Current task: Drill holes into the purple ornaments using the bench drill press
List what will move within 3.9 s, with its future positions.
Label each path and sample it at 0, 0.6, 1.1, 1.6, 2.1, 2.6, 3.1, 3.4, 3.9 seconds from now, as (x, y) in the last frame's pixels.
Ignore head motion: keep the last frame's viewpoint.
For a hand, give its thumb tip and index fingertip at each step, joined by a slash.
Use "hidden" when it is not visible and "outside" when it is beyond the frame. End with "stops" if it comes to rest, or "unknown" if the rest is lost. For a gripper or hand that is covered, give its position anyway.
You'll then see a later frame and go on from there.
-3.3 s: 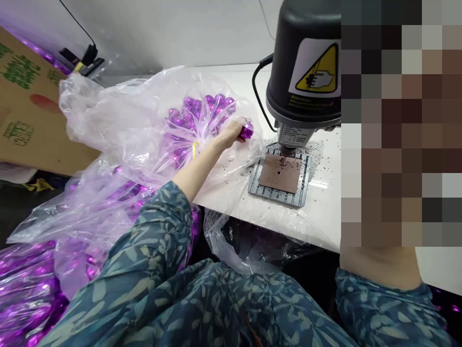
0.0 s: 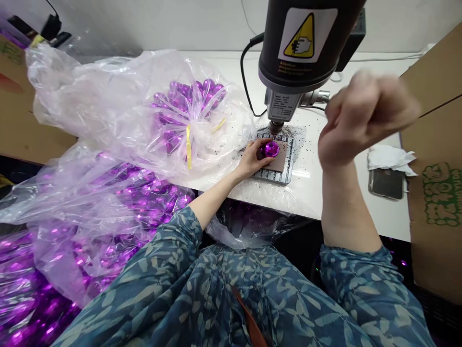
drill press feed lever: (327, 99) (330, 91) (330, 90) (331, 90) (332, 89) (332, 90) (330, 91) (323, 97) (323, 104)
purple ball ornament: (271, 149) (248, 226) hidden hidden hidden hidden hidden hidden hidden
purple ball ornament: hidden hidden hidden (232, 122) (258, 149) (265, 145) (271, 150) stops
left hand: (274, 159)/(270, 141) (259, 196)/(259, 183) unknown
right hand: (369, 63)/(342, 122) outside/(362, 69) unknown

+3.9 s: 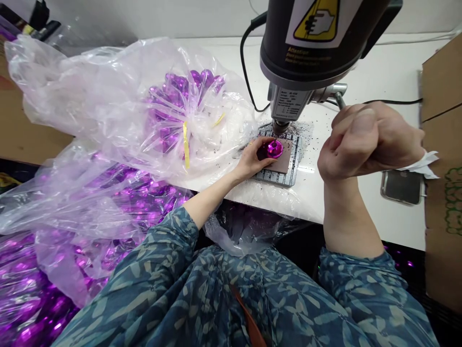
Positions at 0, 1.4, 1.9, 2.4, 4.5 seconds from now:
purple ball ornament: hidden hidden hidden (234, 128) (275, 149)
left hand: (277, 160)/(274, 140) (238, 114)/(236, 117) unknown

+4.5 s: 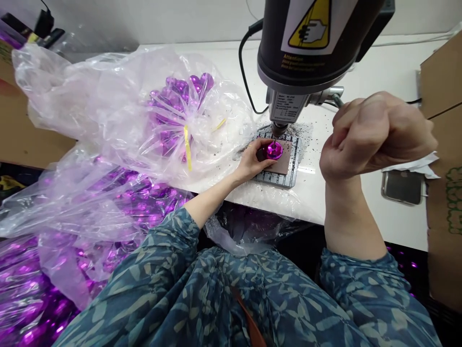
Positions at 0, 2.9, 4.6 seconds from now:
drill press feed lever: (337, 100) (351, 86) (336, 103)
purple ball ornament: hidden (265, 146) (274, 150)
left hand: (279, 160)/(272, 143) (267, 154)/(263, 138) (278, 159)/(274, 141)

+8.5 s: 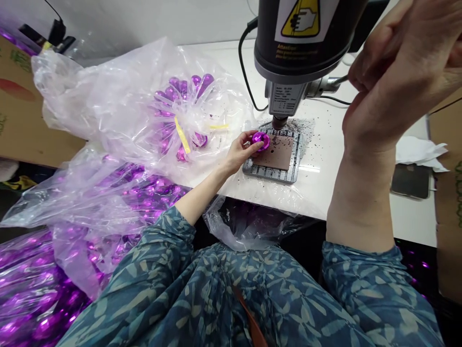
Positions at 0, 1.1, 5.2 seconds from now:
purple ball ornament: (261, 142) (276, 146) hidden
left hand: (264, 139)/(259, 134) (279, 157)/(274, 138) (233, 155)/(230, 135)

